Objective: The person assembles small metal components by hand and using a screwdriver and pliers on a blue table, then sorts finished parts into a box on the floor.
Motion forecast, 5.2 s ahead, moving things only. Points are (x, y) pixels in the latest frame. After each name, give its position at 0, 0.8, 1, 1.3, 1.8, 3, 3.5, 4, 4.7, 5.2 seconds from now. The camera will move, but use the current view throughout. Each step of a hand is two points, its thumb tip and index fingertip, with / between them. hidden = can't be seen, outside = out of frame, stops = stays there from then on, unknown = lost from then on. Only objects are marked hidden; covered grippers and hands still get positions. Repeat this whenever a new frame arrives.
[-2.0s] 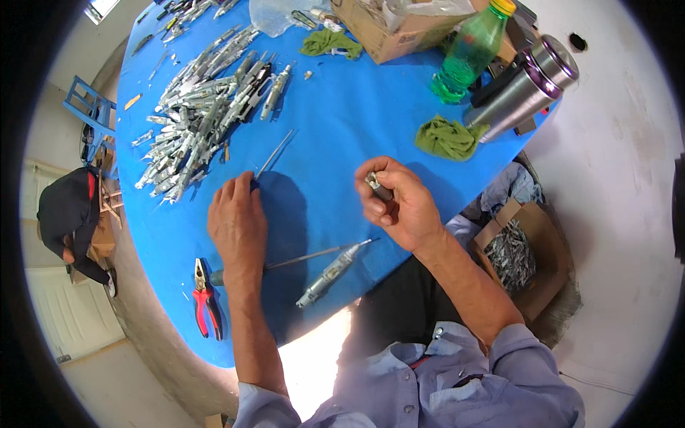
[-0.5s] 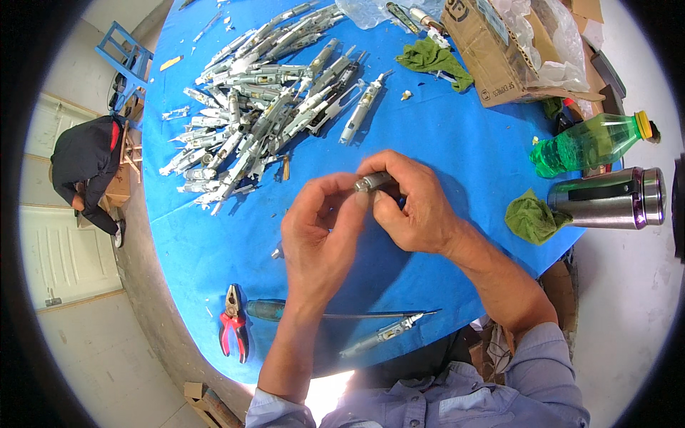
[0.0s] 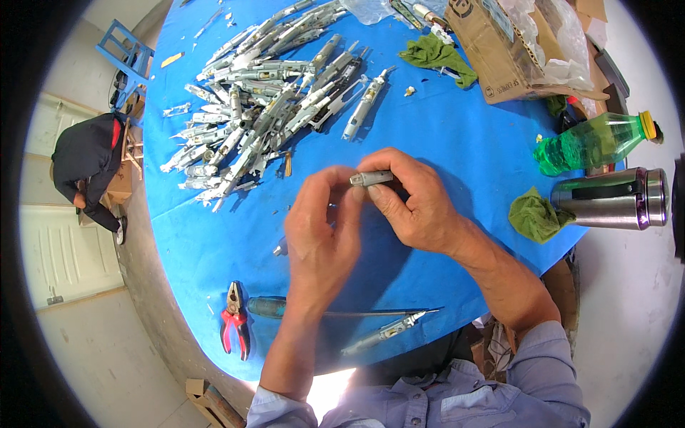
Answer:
right hand: (368, 190)/(365, 172) (367, 187)/(365, 169) (369, 186)/(364, 165) (369, 188)/(366, 166) (369, 189)/(366, 168) (370, 183)/(359, 166) (366, 183)/(356, 161) (365, 188)/(357, 167) (367, 186)/(361, 168) (376, 173)/(364, 172)

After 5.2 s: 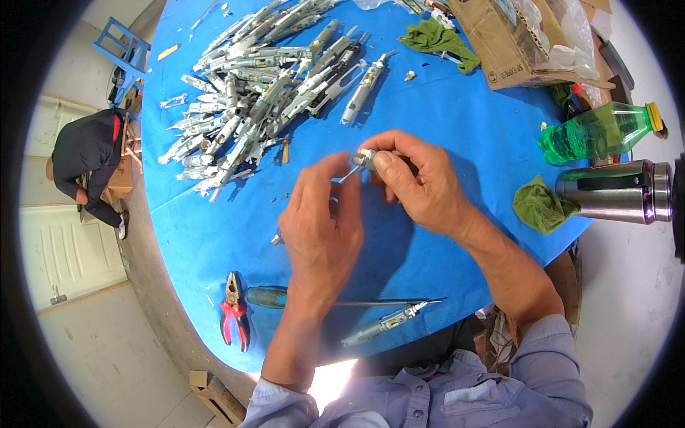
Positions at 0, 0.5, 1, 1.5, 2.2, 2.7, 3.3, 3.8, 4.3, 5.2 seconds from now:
small grey metal cylindrical motor: (366, 159) (363, 164) (361, 166) (363, 163) (361, 164) (366, 149) (481, 213) (473, 233) (471, 240) (454, 249)
long screwdriver with teal handle: (330, 303) (330, 303) (330, 303) (330, 303) (330, 303) (330, 303) (330, 303) (330, 303) (330, 303) (284, 362)
long grey-white assembly with metal tip: (386, 323) (386, 323) (386, 323) (386, 323) (386, 323) (386, 323) (391, 336) (320, 317) (260, 230) (305, 423)
left hand: (351, 177)/(344, 160) (354, 175)/(348, 160) (352, 174)/(349, 163) (349, 173)/(341, 156) (352, 173)/(346, 162) (341, 162)/(325, 142) (363, 328)/(355, 317) (284, 290)/(274, 278) (241, 219)/(225, 203) (265, 350)/(251, 337)
right hand: (375, 159)/(363, 158) (374, 161)/(359, 160) (371, 164)/(358, 163) (364, 172)/(356, 152) (364, 171)/(355, 156) (368, 156)/(359, 148) (479, 216)/(474, 206) (469, 236)/(470, 226) (466, 238)/(469, 229) (452, 253)/(454, 241)

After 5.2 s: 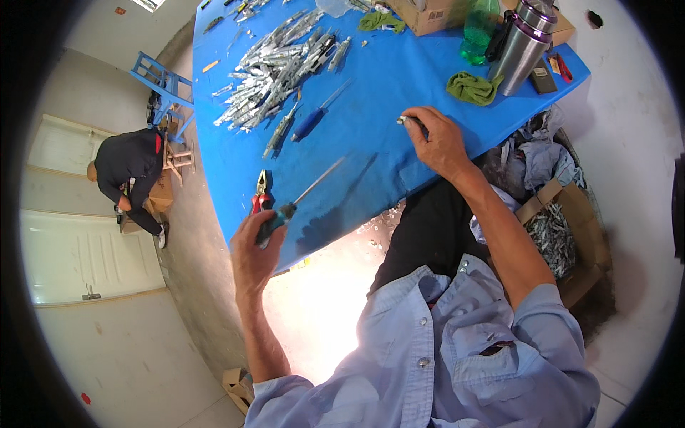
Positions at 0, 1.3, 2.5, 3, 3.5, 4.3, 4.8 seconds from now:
small grey metal cylindrical motor: (408, 122) (373, 174) (371, 174) (372, 174) (372, 173) hidden hidden
long screwdriver with teal handle: (289, 207) (294, 179) (300, 169) (300, 166) (302, 163) (290, 160) (311, 145)
left hand: (279, 228)/(270, 213) (266, 187)/(239, 172) (293, 162)/(261, 148) (294, 161)/(260, 149) (297, 156)/(267, 141) (319, 147)/(281, 135) (312, 172)/(300, 161)
right hand: (406, 123)/(406, 117) (372, 175)/(372, 171) (372, 177)/(371, 171) (372, 176)/(372, 170) (373, 177)/(371, 169) (308, 190)/(279, 133) (304, 168)/(294, 148)

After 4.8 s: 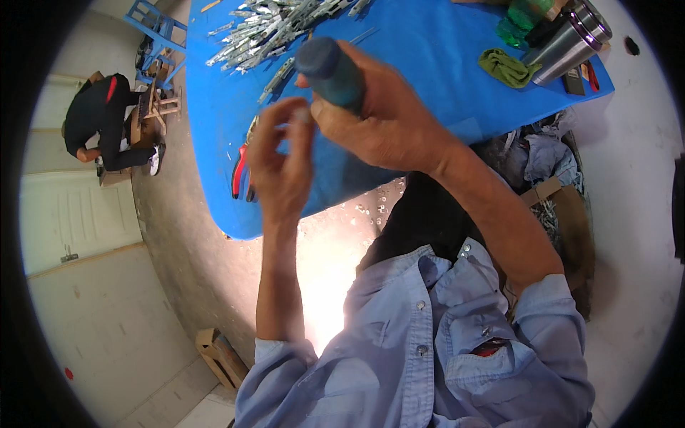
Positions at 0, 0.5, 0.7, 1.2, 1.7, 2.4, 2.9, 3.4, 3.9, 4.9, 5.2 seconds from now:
long screwdriver with teal handle: (340, 83) (362, 66) (367, 64) (375, 61) (382, 60) stops
left hand: (323, 122)/(308, 107) (379, 138)/(378, 122) (380, 139)/(377, 126) stops
right hand: (319, 115)/(310, 88) (329, 93)/(321, 81) (332, 92)/(324, 79) (338, 92)/(331, 78) (333, 87)/(335, 80) stops

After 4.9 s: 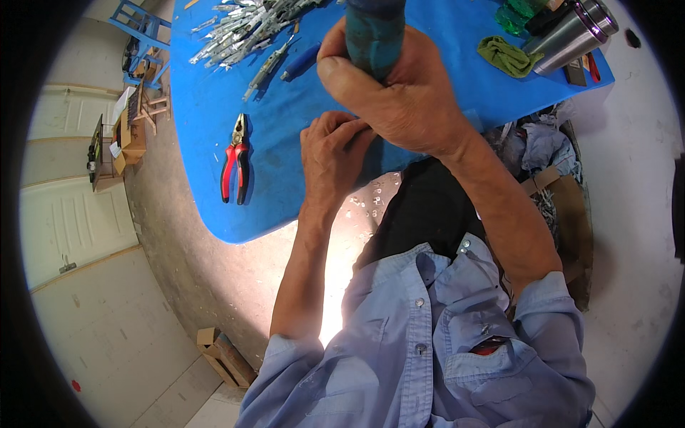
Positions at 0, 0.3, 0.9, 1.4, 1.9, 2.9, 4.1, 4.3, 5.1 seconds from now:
long screwdriver with teal handle: (374, 46) (379, 45) (381, 47) (395, 46) (394, 41) (375, 70) (351, 83) (352, 80) (359, 71)
red and black pliers: (236, 154) (236, 154) (236, 154) (236, 154) (236, 154) (237, 154) (120, 93) (185, 57) (275, 66)
left hand: (370, 133)/(367, 123) (371, 133)/(368, 124) (370, 134)/(366, 124) (369, 135)/(365, 124) (369, 136)/(367, 124) (251, 170)/(236, 160) (91, 188)/(170, 96) (167, 187)/(204, 99) (274, 157)/(226, 78)
right hand: (318, 78)/(321, 70) (321, 76)/(323, 68) (321, 75)/(324, 71) (335, 72)/(339, 68) (326, 62)/(341, 60) (316, 96)/(326, 84) (310, 98)/(323, 91) (310, 96)/(324, 91) (315, 85)/(327, 80)

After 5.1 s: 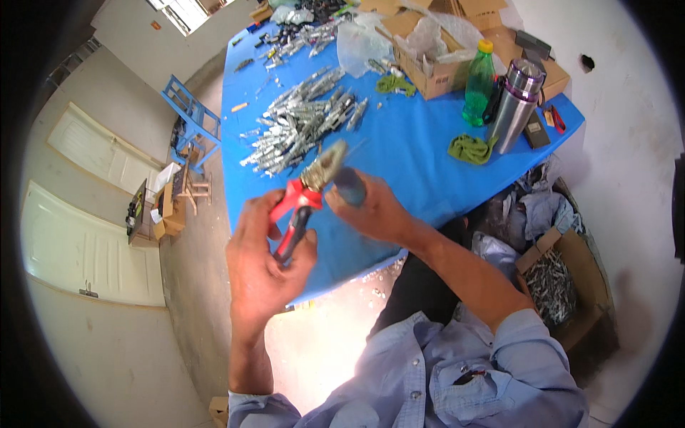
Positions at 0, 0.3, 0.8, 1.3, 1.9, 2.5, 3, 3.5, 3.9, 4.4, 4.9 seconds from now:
small grey metal cylindrical motor: hidden hidden hidden hidden hidden hidden (374, 221) (374, 227) (370, 246) (357, 248) (351, 245)
long screwdriver with teal handle: (351, 189) (350, 189) (347, 189) (340, 193) (347, 185) (346, 183) (375, 162) (437, 180) (438, 212) (428, 223) (434, 224)
red and black pliers: (304, 197) (317, 194) (305, 202) (296, 203) (239, 207) (242, 196) (259, 187) (312, 233) stops
left hand: (304, 236)/(281, 196) (312, 230)/(286, 186) (305, 229)/(281, 186) (291, 227)/(267, 186) (263, 238)/(226, 203) (252, 223)/(212, 190) (273, 217)/(241, 183) (320, 250)/(298, 234) (365, 260)/(344, 241) (362, 247)/(371, 252) (358, 244)/(363, 248)
right hand: (326, 199)/(334, 195) (325, 199)/(331, 193) (323, 202)/(329, 197) (318, 208)/(328, 204) (321, 202)/(330, 198) (321, 197)/(330, 194) (343, 165)/(351, 167) (448, 138)/(451, 149) (468, 178)/(460, 188) (453, 213)/(444, 206) (461, 215)/(452, 214)

